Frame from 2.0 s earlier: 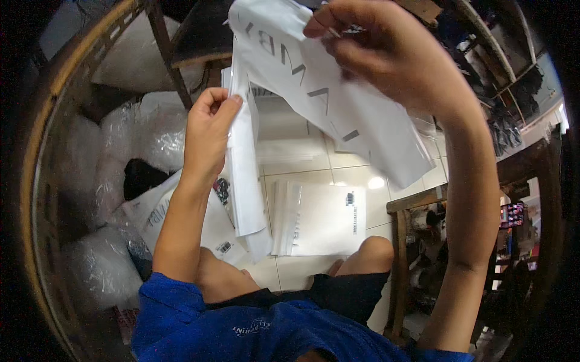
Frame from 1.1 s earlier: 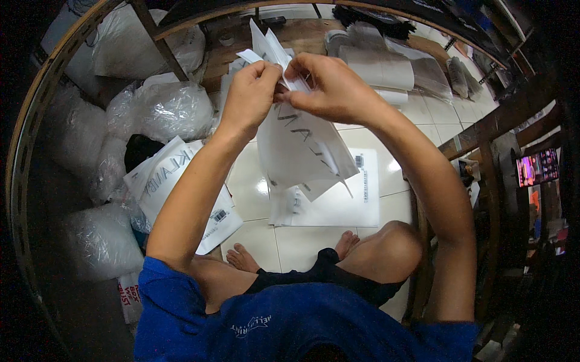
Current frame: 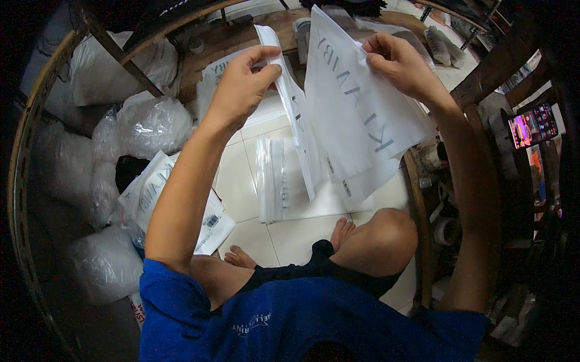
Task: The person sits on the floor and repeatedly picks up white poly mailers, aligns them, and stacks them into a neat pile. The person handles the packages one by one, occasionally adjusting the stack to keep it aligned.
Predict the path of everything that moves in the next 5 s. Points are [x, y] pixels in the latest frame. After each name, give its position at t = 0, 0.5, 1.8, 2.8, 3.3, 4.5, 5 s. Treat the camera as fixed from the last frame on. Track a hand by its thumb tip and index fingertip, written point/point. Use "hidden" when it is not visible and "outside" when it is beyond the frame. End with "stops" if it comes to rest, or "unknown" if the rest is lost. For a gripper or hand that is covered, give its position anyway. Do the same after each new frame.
small bunch of white KLAMBY mailers: [343, 118] [329, 136] [311, 127] [293, 140] [318, 175] [322, 182] [326, 94]
left hand: [281, 67]/[282, 56] [306, 57]/[307, 70] [304, 65]/[302, 69] [241, 79]/[244, 64] [268, 172]/[259, 162] [272, 176]/[266, 176] [245, 115]/[244, 111]
right hand: [370, 59]/[366, 53] [312, 85]/[315, 80] [310, 103]/[316, 88] [355, 131]/[354, 124] [365, 165]/[367, 161] [367, 178]/[369, 178] [401, 127]/[400, 123]

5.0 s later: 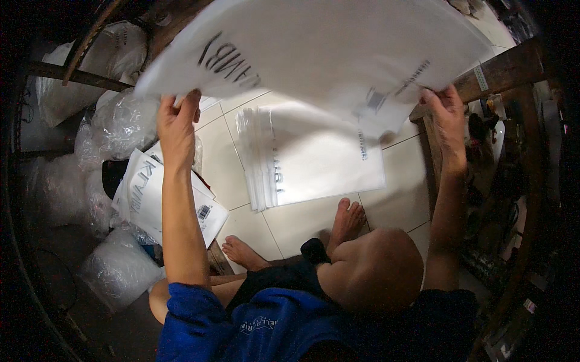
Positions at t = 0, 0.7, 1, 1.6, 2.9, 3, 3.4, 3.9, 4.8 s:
small bunch of white KLAMBY mailers: [313, 50] [331, 145] [338, 143] [342, 145] [355, 147] [358, 149] [346, 139] [425, 179] [156, 244]
left hand: [203, 98]/[203, 92] [279, 154]/[268, 141] [288, 151]/[283, 149] [288, 155]/[282, 153] [313, 157]/[305, 155] [324, 160]/[315, 156] [364, 179]/[360, 165] [371, 194]/[371, 180] [171, 253]/[156, 221]
right hand: [426, 93]/[425, 87] [392, 134]/[393, 131] [392, 137]/[393, 131] [399, 144]/[400, 138] [410, 137]/[407, 121] [395, 144]/[385, 134] [357, 159]/[362, 152] [439, 187]/[446, 176] [145, 245]/[152, 238]

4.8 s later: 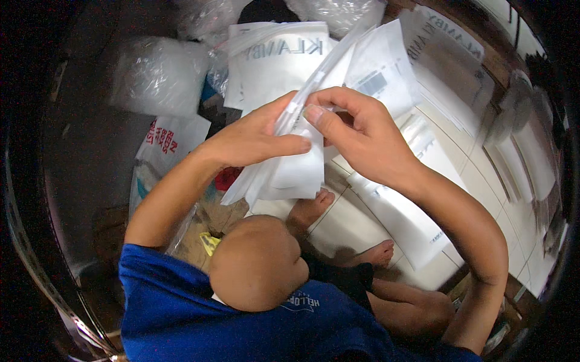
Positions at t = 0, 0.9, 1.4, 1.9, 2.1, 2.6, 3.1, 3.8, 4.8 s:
small bunch of white KLAMBY mailers: [304, 122] [224, 198] [237, 191] [238, 197] [238, 196] [241, 197] [242, 196] [250, 182] [274, 176]
bunch of white KLAMBY mailers: [276, 68] [276, 68] [276, 68] [288, 92] [285, 93] [287, 89] [286, 90] [315, 64] [384, 34]
left hand: [304, 147]/[315, 101] [172, 192]/[172, 185] [183, 176]/[182, 170] [191, 174]/[189, 165] [191, 170]/[188, 160] [196, 166]/[192, 158] [197, 162]/[194, 156] [211, 139]/[210, 132] outside
right hand: [314, 115]/[310, 113] [276, 207]/[268, 201] [291, 206]/[292, 203] [328, 99]/[338, 92] [319, 89]/[333, 85] [315, 79]/[316, 79] [317, 76]/[317, 77] [301, 22]/[293, 12] [518, 55]/[502, 40]

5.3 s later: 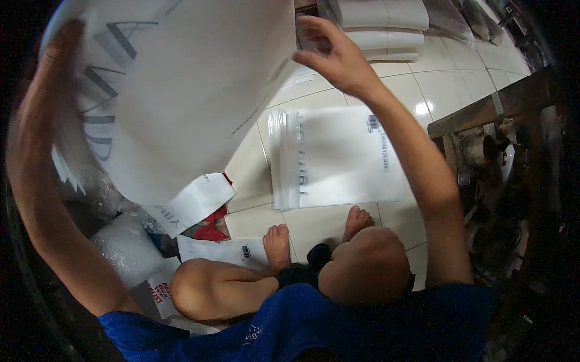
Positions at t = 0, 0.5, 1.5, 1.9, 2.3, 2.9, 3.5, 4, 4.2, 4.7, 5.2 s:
bunch of white KLAMBY mailers: [177, 91] [209, 100] [260, 169] [343, 119] [348, 128] [346, 154] [363, 152] [351, 155] stops
right hand: [302, 56]/[310, 27] [337, 117]/[314, 104] [333, 167]/[328, 162] [413, 131]/[409, 127] [413, 136]/[409, 134] [399, 154]/[397, 152] stops

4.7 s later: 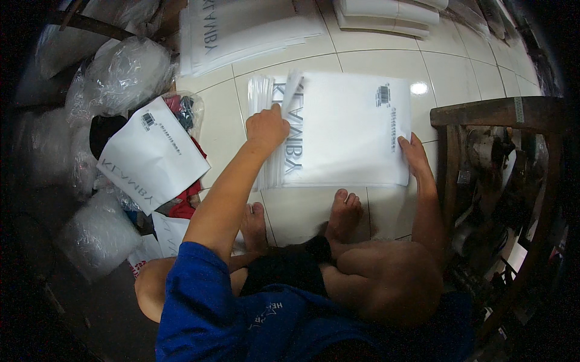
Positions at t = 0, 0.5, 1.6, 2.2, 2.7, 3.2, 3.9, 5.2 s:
left hand: [282, 123]/[273, 117] [275, 128]/[273, 113] [277, 125]/[283, 98] [279, 131]/[278, 121] [279, 132]/[274, 121] [277, 128]/[253, 96] [279, 123]/[242, 101] [213, 68]/[202, 63]
right hand: [401, 138]/[398, 134] [399, 138]/[397, 134] [399, 140]/[396, 135] [398, 139]/[396, 135] [399, 138]/[396, 135] [395, 139]/[395, 136] [393, 135]/[405, 128] [360, 156]/[365, 128]

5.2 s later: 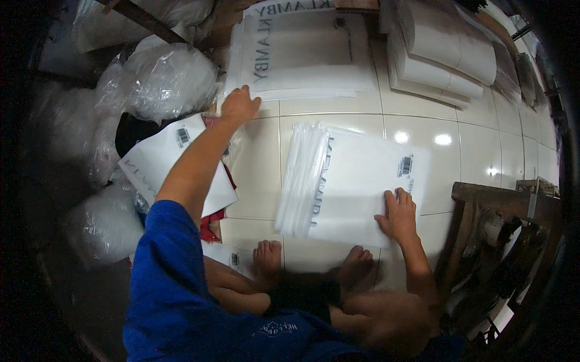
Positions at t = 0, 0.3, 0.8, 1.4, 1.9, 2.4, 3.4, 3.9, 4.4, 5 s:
batch of white KLAMBY mailers: [299, 52] [299, 52] [299, 52] [307, 49] [308, 46] [300, 52] [304, 48] [299, 56] [300, 56] [285, 26]
left hand: [260, 101]/[249, 92] [277, 94]/[279, 79] [287, 89]/[290, 82] [294, 82]/[294, 77] [295, 74]/[293, 69] [286, 82]/[289, 75] [284, 77]/[288, 70] [278, 81]/[282, 69] [286, 96]/[285, 72] [270, 70]/[253, 59]
right hand: [380, 218]/[390, 193] [382, 223]/[392, 193] [379, 227]/[390, 195] [379, 229]/[390, 196] [380, 227]/[392, 194] [380, 229]/[391, 196] [366, 53]/[371, 59] [364, 64]/[369, 70] [361, 59]/[365, 59] outside

